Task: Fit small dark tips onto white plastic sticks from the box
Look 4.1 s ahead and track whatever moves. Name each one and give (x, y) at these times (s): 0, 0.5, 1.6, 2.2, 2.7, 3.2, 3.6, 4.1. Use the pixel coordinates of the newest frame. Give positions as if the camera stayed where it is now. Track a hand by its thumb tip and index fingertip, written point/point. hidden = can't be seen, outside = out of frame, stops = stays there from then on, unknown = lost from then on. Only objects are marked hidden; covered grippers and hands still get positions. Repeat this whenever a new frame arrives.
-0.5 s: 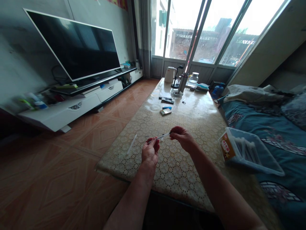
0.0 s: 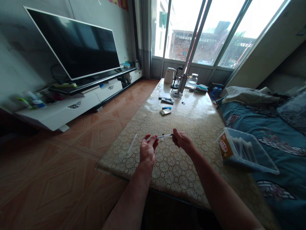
white plastic stick with dark tip: (161, 137) (159, 138) (159, 140) (155, 145) (162, 153) (165, 149) (172, 147) hidden
small white plastic cap: (171, 136) (171, 136) (171, 136) (170, 136) (170, 137) (166, 138) hidden hidden
left hand: (154, 137)/(150, 136) (153, 137)/(148, 135) (155, 138)/(153, 138) (149, 137)/(151, 138) (164, 142)/(167, 143) (167, 143)/(170, 144) (174, 146)/(175, 152) (179, 151)/(182, 152)
right hand: (172, 130)/(173, 140) (170, 134)/(171, 140) (169, 140)/(171, 145) (171, 136)/(171, 138) (171, 135)/(168, 135) (168, 135)/(166, 136) (173, 137)/(171, 143) (176, 140)/(174, 146)

